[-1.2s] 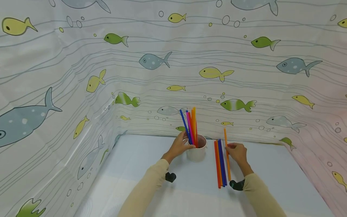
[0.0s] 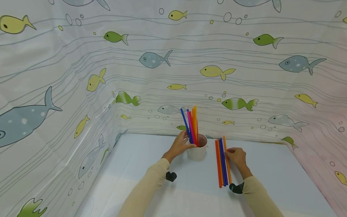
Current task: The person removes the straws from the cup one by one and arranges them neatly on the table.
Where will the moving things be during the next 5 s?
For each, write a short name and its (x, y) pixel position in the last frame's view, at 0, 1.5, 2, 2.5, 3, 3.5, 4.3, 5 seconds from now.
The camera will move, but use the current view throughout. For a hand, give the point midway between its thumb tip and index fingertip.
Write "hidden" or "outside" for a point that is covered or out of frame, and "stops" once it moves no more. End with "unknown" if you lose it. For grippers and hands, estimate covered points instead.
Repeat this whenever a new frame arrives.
red-orange straw: hidden hidden hidden hidden (194, 130) (193, 131) (198, 124) (210, 109)
right hand: (224, 153) (215, 135) (198, 129) (192, 132) (191, 135) (191, 134) (195, 125) (207, 109)

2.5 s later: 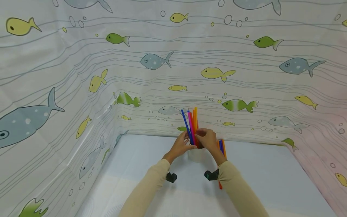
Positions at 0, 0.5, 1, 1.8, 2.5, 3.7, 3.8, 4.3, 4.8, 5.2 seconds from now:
red-orange straw: hidden (195, 131) (194, 132) (198, 125) (210, 111) (229, 144) (229, 147) (230, 154) (230, 159) (230, 161)
right hand: (193, 133) (192, 136) (192, 135) (195, 127) (208, 110) (227, 141) (227, 143) (227, 150) (227, 155) (226, 157)

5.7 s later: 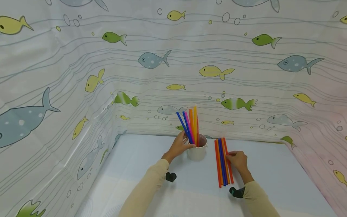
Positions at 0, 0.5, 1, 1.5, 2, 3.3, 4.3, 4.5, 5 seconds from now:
pink straw: (189, 128) (189, 128) (189, 128) (189, 128) (189, 128) (190, 130) (194, 121) (198, 118) (212, 110)
right hand: (226, 157) (226, 156) (222, 141) (203, 130) (192, 131) (188, 135) (191, 121) (194, 116) (209, 109)

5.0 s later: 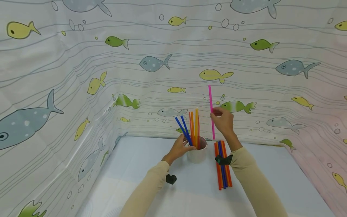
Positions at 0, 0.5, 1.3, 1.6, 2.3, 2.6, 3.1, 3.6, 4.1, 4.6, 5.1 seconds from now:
pink straw: (212, 113) (222, 123) (231, 143) (232, 149) (232, 156) (232, 159) (231, 160) (231, 161) (228, 159) stops
right hand: (209, 112) (220, 121) (229, 139) (229, 145) (229, 154) (229, 156) (228, 158) (228, 159) (226, 152) (214, 139) (197, 134)

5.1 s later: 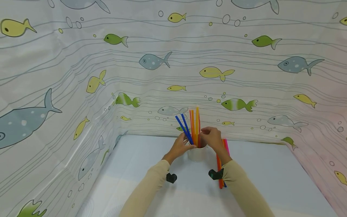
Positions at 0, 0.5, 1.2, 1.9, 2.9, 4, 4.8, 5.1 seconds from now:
blue straw: (185, 131) (185, 131) (186, 134) (187, 132) (204, 114) (227, 133) (231, 148) (233, 153)
right hand: (198, 132) (186, 135) (185, 139) (186, 136) (201, 114) (224, 130) (229, 144) (230, 149)

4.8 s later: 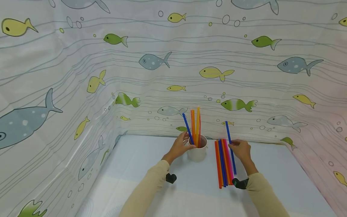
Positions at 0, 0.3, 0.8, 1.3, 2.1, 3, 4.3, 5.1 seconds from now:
blue straw: (231, 148) (232, 153) (233, 158) (233, 160) stops
right hand: (228, 144) (230, 149) (230, 153) (230, 156) (230, 157) (228, 149) (194, 132) (191, 134)

